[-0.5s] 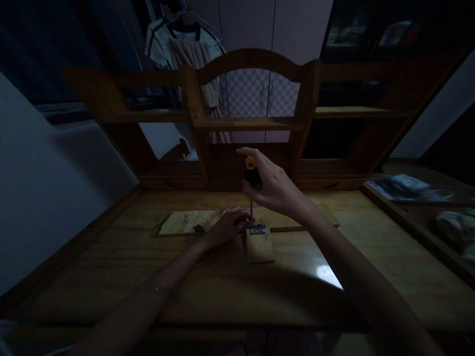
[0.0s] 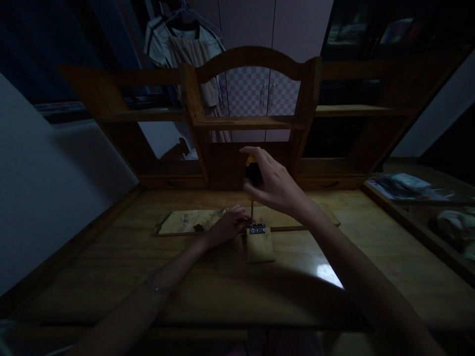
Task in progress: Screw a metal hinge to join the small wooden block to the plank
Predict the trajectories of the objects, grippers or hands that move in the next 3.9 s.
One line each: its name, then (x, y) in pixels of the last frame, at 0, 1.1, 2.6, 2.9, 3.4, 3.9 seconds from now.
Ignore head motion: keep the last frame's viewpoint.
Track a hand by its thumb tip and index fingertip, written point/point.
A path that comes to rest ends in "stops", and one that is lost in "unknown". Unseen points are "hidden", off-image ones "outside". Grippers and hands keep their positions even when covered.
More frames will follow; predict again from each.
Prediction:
right hand: (249, 180)/(241, 153) (249, 180)/(243, 163) (250, 177)/(244, 161) (249, 177)/(243, 163) (250, 176)/(244, 165) (248, 179)/(242, 160)

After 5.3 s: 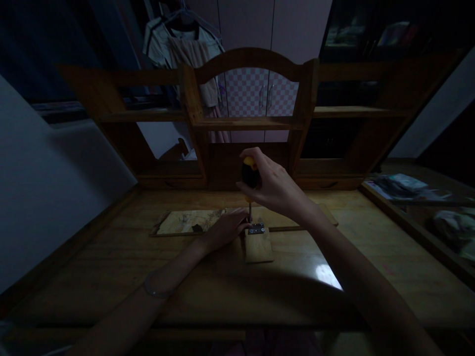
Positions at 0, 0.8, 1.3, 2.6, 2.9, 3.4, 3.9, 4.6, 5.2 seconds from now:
black and yellow screwdriver: (250, 185) (255, 184) (254, 184) (255, 182) (263, 174) (308, 147) (321, 149) (280, 180) (272, 185)
left hand: (251, 224)/(249, 224) (249, 223)/(253, 224) (249, 223)/(253, 223) (251, 225)/(255, 221) (250, 222)/(253, 221) (210, 197)/(211, 191) (161, 197)/(159, 194) (262, 227)/(265, 219) (263, 224)/(266, 222)
right hand: (247, 184)/(242, 161) (253, 183)/(245, 160) (251, 178)/(245, 159) (253, 177)/(246, 153) (263, 168)/(256, 142) (310, 136)/(319, 100) (322, 137)/(330, 100) (274, 178)/(277, 163) (267, 183)/(269, 167)

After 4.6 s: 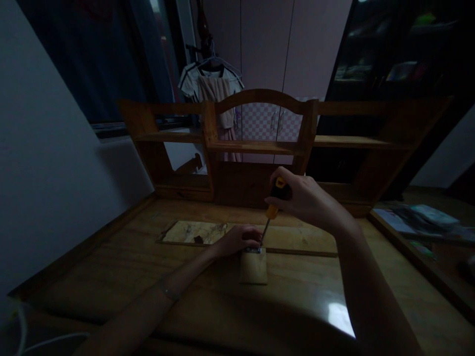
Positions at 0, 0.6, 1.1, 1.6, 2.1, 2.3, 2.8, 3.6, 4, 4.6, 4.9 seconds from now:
black and yellow screwdriver: (275, 203) (268, 206) (269, 206) (270, 205) (269, 206) (267, 207) (264, 208) stops
right hand: (270, 200)/(273, 187) (263, 204)/(266, 189) (264, 202)/(268, 189) (263, 201)/(269, 189) (262, 202)/(268, 190) (260, 201)/(264, 188) (261, 201)/(258, 186) (263, 202)/(255, 185) (262, 199)/(257, 187) (256, 198)/(255, 187) (259, 196)/(255, 184)

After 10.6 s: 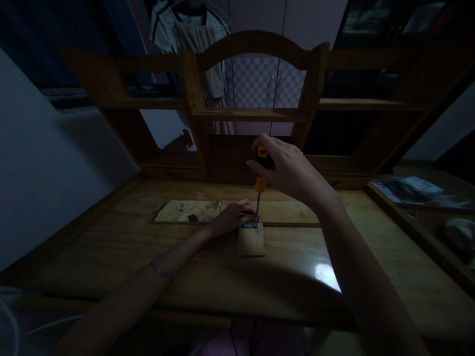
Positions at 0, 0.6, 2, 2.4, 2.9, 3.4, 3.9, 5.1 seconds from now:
black and yellow screwdriver: (261, 177) (262, 178) (258, 175) (263, 163) (273, 153) (274, 152) (274, 152) (281, 145)
small metal screw: (257, 218) (257, 218) (256, 216) (252, 203) (247, 198) (248, 198) (247, 198) (243, 194)
left hand: (257, 218)/(258, 219) (257, 218)/(257, 218) (256, 216)/(259, 215) (252, 207)/(252, 206) (249, 200)/(248, 202) (249, 201)/(249, 202) (248, 201)/(250, 200) (244, 198)/(246, 201)
right hand: (256, 163)/(254, 154) (260, 167)/(254, 156) (257, 164)/(249, 150) (264, 153)/(255, 134) (272, 141)/(271, 123) (275, 139)/(276, 122) (275, 137)/(276, 121) (282, 125)/(290, 112)

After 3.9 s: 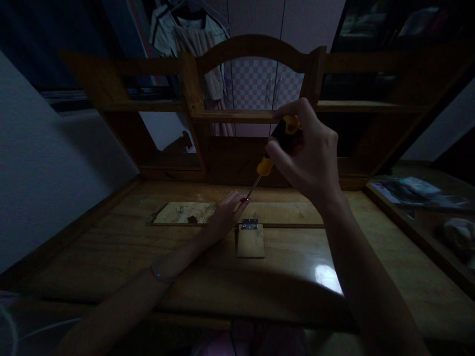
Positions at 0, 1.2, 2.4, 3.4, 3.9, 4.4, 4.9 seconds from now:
black and yellow screwdriver: (273, 154) (280, 147) (332, 129) (253, 186) (252, 185) (252, 187) (253, 189)
left hand: (248, 203)/(250, 201) (243, 199)/(245, 202) (154, 192)/(155, 193) (248, 231)/(245, 223) stops
right hand: (274, 139)/(275, 124) (281, 128)/(288, 115) (347, 101)/(361, 69) (255, 173)/(253, 165) (253, 172)/(252, 164) (251, 172)/(251, 166) (254, 177)/(251, 174)

